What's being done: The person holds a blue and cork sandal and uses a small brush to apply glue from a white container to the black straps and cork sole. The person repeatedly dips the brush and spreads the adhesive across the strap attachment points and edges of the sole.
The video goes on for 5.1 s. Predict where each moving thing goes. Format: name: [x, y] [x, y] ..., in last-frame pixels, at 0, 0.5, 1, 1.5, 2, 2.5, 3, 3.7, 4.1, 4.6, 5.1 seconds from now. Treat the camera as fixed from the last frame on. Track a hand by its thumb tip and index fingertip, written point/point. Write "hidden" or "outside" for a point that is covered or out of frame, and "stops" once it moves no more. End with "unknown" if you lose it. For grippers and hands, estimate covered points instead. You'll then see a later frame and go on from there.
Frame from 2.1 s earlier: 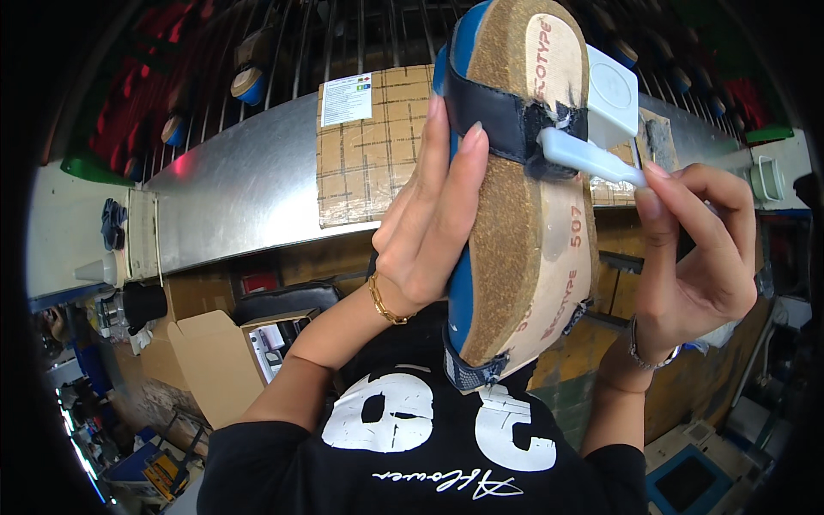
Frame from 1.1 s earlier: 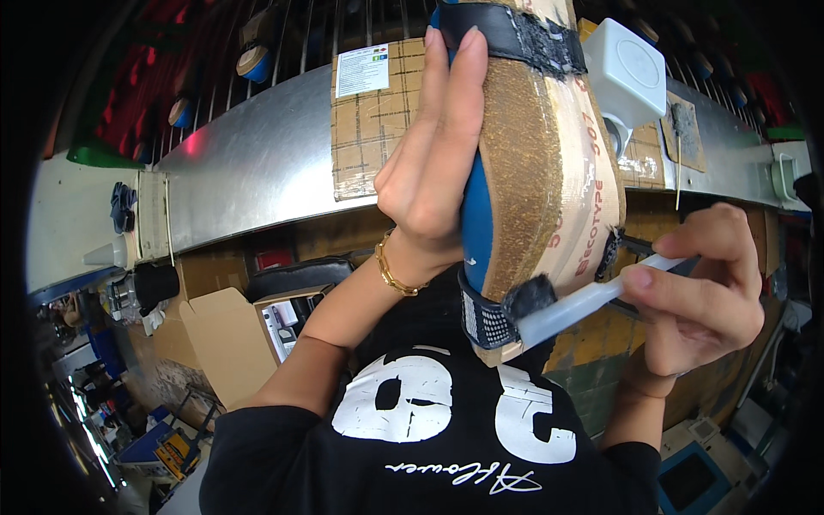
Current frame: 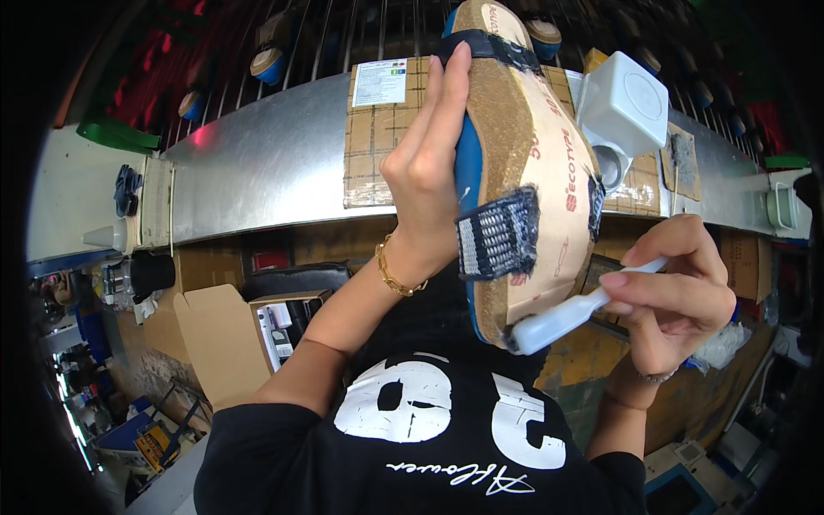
left hand: [510, 127]/[460, 38] [491, 133]/[452, 55] [494, 143]/[481, 75] [501, 159]/[497, 92] [328, 70]/[497, 89] [400, 104]/[488, 122] [512, 168]/[567, 188] [527, 206]/[570, 205] [492, 141]/[582, 185] [489, 114]/[577, 158] [503, 98]/[586, 141]
right hand: [594, 296]/[603, 271] [570, 301]/[569, 285] [578, 298]/[578, 286] [584, 284]/[596, 263] [639, 194]/[642, 185] [641, 196]/[634, 198] [636, 212]/[653, 185] [658, 231]/[677, 207] [662, 194]/[673, 168] [642, 218]/[657, 192] [634, 200]/[653, 176]

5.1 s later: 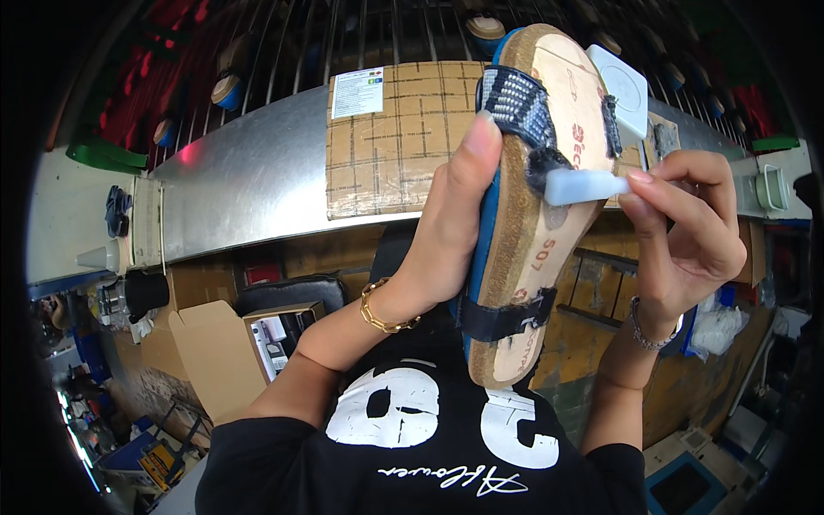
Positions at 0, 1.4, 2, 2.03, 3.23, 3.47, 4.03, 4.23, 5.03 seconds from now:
left hand: [471, 102]/[564, 139] [395, 77]/[518, 82] [399, 78]/[514, 82] [396, 76]/[516, 81] [355, 57]/[470, 51] [358, 64]/[463, 49] [402, 39]/[499, 59] [409, 33]/[506, 56] [426, 54]/[525, 84]
right hand: [616, 195]/[633, 169] [599, 283]/[596, 249] [598, 274]/[606, 243] [596, 275]/[602, 244] [565, 245]/[570, 225] [552, 276]/[561, 254] [565, 282]/[566, 259] [556, 282]/[559, 255] [551, 276]/[552, 251]

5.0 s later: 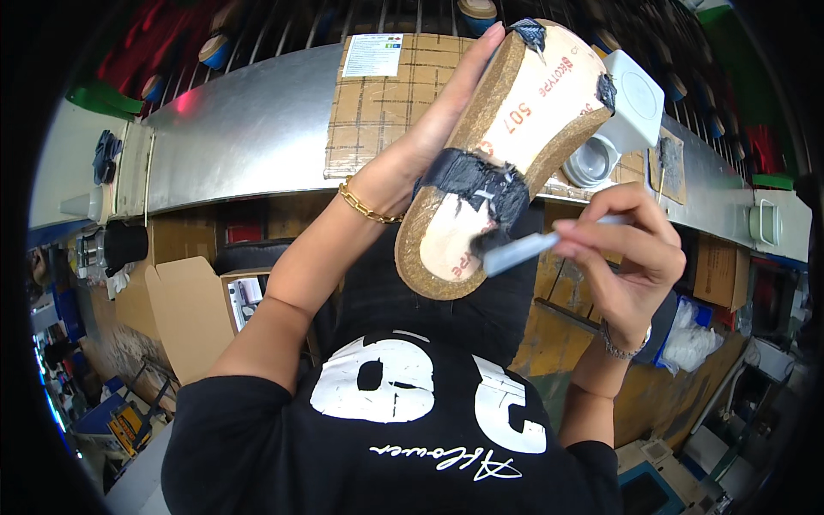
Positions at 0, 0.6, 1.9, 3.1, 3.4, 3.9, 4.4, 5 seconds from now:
left hand: [461, 20]/[548, 69] [502, 27]/[565, 65] [449, 30]/[527, 65] [248, 25]/[273, 35] [583, 125]/[588, 108] [639, 192]/[641, 170] [640, 189]/[642, 169] [636, 185]/[635, 170]
right hand: [552, 259]/[559, 233] [620, 227]/[609, 211] [597, 167]/[601, 141] [680, 219]/[674, 204] [679, 194]/[684, 183] [661, 184]/[659, 185] [694, 181]/[694, 173] [691, 206]/[687, 199]

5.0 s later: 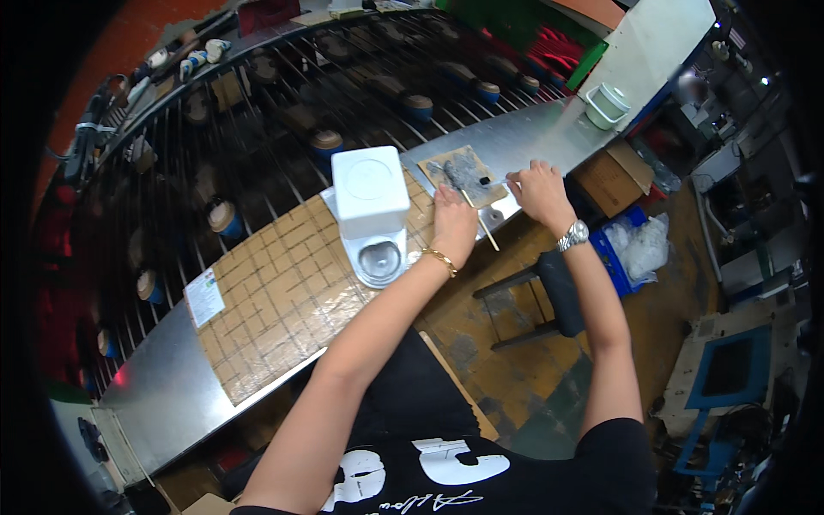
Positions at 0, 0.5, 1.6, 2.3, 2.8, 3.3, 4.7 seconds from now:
left hand: [462, 218]/[453, 206] [459, 217]/[452, 202] [378, 194]/[351, 158] [152, 258]/[200, 231] [214, 416]/[198, 294] [311, 346]/[237, 313] [316, 358]/[293, 329]
right hand: [517, 186]/[511, 183] [504, 184]/[503, 192] [543, 204]/[536, 189] [437, 262]/[432, 251] [422, 259]/[419, 250] [432, 246]/[426, 234] [396, 296]/[376, 273]

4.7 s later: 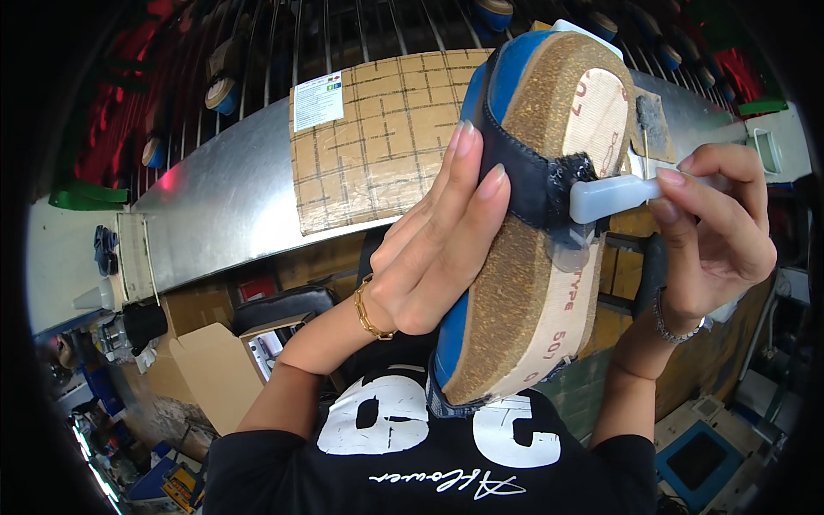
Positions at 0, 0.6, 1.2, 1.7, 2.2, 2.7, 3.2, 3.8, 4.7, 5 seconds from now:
left hand: [483, 218]/[493, 166] [460, 196]/[442, 121] [467, 204]/[465, 143] [467, 207]/[458, 140] [439, 176]/[408, 104] [422, 156]/[406, 78] [491, 177]/[474, 89] [460, 145]/[395, 67] [444, 138]/[381, 56] [433, 142]/[365, 64]
right hand: [645, 200]/[657, 164] [640, 207]/[646, 170] [657, 179]/[666, 139] [643, 222]/[655, 180] [607, 282]/[625, 248] [563, 327]/[587, 308] [594, 313]/[594, 286] [584, 227]/[583, 199] [552, 303]/[563, 267] [529, 332]/[521, 326]

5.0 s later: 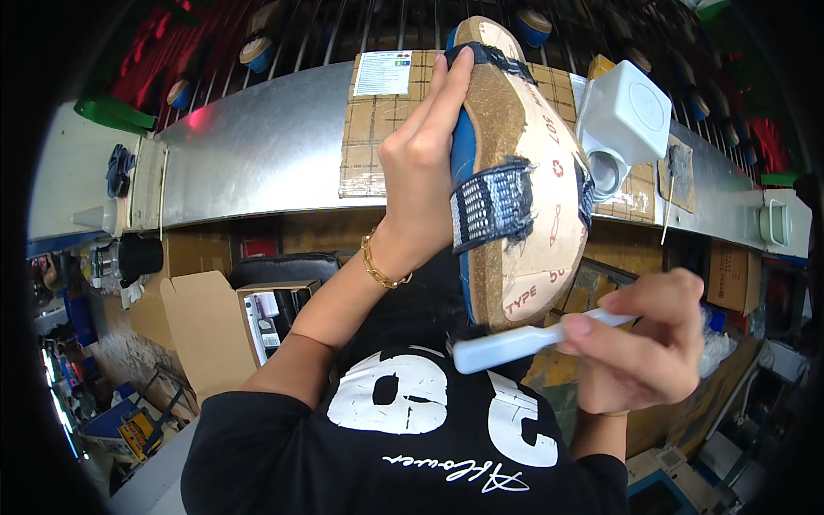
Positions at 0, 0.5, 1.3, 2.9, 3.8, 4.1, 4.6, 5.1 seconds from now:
left hand: [503, 137]/[467, 49] [491, 150]/[483, 73] [511, 177]/[512, 102] [532, 164]/[578, 194] [485, 85]/[581, 122] [495, 100]/[582, 148] [498, 76]/[592, 123] [405, 57]/[547, 88]
right hand: [566, 323]/[577, 308] [558, 314]/[566, 298] [577, 296]/[591, 276] [650, 208]/[674, 186] [632, 227]/[650, 202] [637, 224]/[660, 201] [634, 218]/[648, 193] [599, 276]/[609, 244]

